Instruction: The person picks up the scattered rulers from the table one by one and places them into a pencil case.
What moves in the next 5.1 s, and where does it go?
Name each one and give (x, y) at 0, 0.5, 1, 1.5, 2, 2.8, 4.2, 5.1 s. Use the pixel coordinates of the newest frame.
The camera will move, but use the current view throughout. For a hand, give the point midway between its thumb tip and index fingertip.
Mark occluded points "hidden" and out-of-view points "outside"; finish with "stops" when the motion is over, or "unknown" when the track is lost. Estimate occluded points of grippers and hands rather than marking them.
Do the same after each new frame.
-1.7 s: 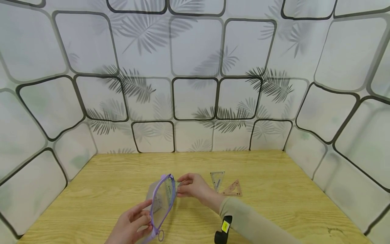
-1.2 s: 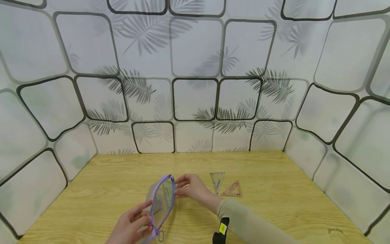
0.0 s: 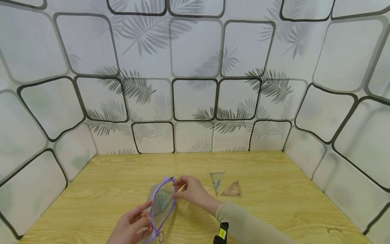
right hand: (172, 191) (173, 189) (177, 185) (182, 181) (187, 180) (197, 182) (223, 179) (229, 183)

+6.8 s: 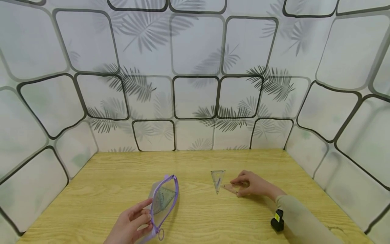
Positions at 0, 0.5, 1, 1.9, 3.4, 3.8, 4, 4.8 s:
pink triangle ruler: (234, 188) (235, 187) (234, 188) (236, 187) (230, 187) (227, 189) (225, 189) (213, 184)
right hand: (233, 188) (233, 188) (234, 188) (237, 189) (233, 186) (228, 186) (226, 185) (217, 185)

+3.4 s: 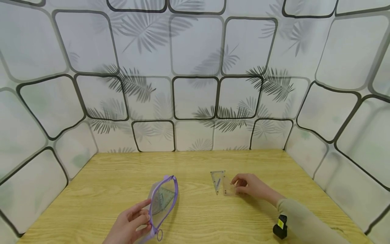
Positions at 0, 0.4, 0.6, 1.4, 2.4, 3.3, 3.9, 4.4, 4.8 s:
pink triangle ruler: (229, 188) (227, 189) (225, 189) (213, 185) (194, 188) (186, 192) (178, 196) (173, 198) (171, 200)
left hand: (151, 208) (151, 208) (151, 208) (152, 208) (153, 207) (157, 210) stops
right hand: (232, 187) (228, 187) (226, 186) (216, 185) (197, 186) (189, 189) (183, 192) (180, 192) (177, 192)

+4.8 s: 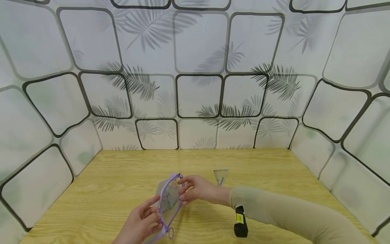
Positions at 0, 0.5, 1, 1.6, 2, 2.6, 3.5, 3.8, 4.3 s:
pink triangle ruler: (172, 197) (170, 199) (168, 199) (165, 203) stops
right hand: (179, 190) (177, 193) (174, 193) (176, 192) (179, 190) (184, 187) (200, 176) (202, 175) (208, 172)

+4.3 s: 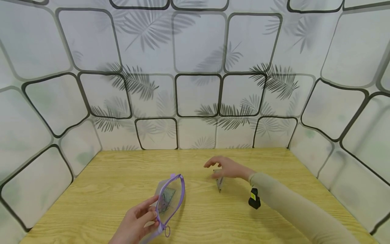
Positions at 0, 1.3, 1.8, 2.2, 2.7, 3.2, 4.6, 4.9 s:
translucent pencil case with purple zipper: (168, 203) (169, 202) (168, 203) (167, 201) (166, 199) (166, 197) (159, 196) (159, 198)
blue-green triangle ruler: (168, 196) (168, 195) (168, 195) (167, 194) (167, 192) (166, 190) (161, 190) (161, 191)
pink triangle ruler: (163, 203) (164, 203) (163, 203) (162, 201) (161, 199) (161, 198) (154, 197) (154, 198)
left hand: (158, 205) (159, 204) (158, 204) (157, 203) (156, 200) (156, 198) (147, 195) (146, 197)
right hand: (207, 171) (216, 171) (217, 173) (218, 174) (219, 175) (220, 176) (223, 176) (223, 176)

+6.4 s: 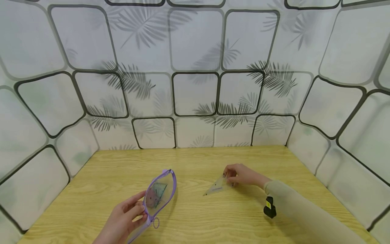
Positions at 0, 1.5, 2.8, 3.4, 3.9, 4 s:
narrow clear lavender triangle ruler: (218, 185) (212, 179) (206, 180) (201, 177) (196, 177) (194, 177)
right hand: (225, 179) (219, 172) (213, 175) (209, 172) (203, 174) (201, 174)

